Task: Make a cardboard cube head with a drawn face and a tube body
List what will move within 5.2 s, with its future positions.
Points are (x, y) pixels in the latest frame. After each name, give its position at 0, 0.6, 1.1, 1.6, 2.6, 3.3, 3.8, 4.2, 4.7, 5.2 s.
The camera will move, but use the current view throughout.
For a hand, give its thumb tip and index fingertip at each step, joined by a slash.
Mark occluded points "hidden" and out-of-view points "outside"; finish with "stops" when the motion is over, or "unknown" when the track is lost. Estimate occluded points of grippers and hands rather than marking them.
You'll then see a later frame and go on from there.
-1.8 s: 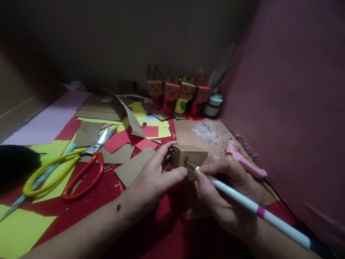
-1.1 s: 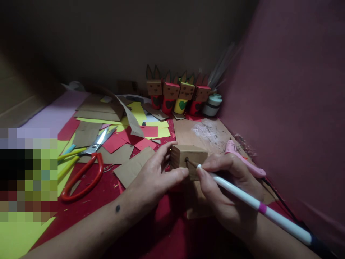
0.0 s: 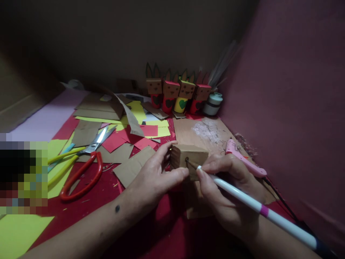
white marker with magenta band: (252, 203) (253, 201) (252, 202) (253, 201) (251, 184) (243, 205) (240, 202) (239, 202) (240, 204) (242, 198)
left hand: (191, 167)/(184, 144) (191, 166)/(185, 144) (191, 168)/(185, 145) (193, 166)/(187, 145) (191, 164)/(176, 138) (191, 172)/(181, 143) stops
right hand: (200, 170)/(207, 178) (203, 168)/(209, 176) (201, 170)/(208, 177) (203, 170)/(208, 176) (209, 163)/(213, 156) (195, 173)/(199, 176) (194, 172)/(198, 175) (192, 173)/(196, 177) (191, 175)/(194, 179) (194, 171)/(198, 176)

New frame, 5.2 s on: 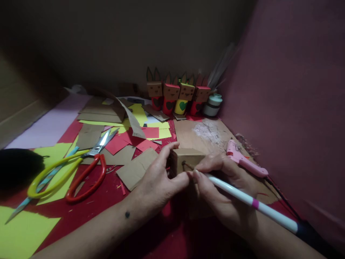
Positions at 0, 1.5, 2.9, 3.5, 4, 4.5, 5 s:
cardboard cube head: (187, 163) (188, 165) (187, 164) (178, 162) stops
white marker with magenta band: (242, 196) (246, 197) (246, 191) (247, 186) (244, 190) stops
left hand: (193, 172)/(182, 146) (194, 172)/(183, 146) (195, 175)/(182, 141) (192, 164)/(176, 143) (191, 165)/(177, 145) stops
right hand: (195, 171)/(199, 176) (199, 172)/(203, 177) (200, 174)/(208, 180) (203, 169)/(209, 170) (200, 168)/(204, 170) stops

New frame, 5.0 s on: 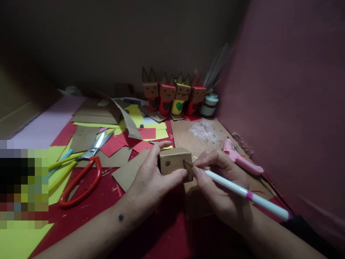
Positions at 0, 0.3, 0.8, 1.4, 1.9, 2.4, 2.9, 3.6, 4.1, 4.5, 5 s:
white marker with magenta band: (237, 189) (240, 189) (242, 191) (240, 191) (242, 191) (244, 193) (242, 192) (241, 191) (243, 191) stops

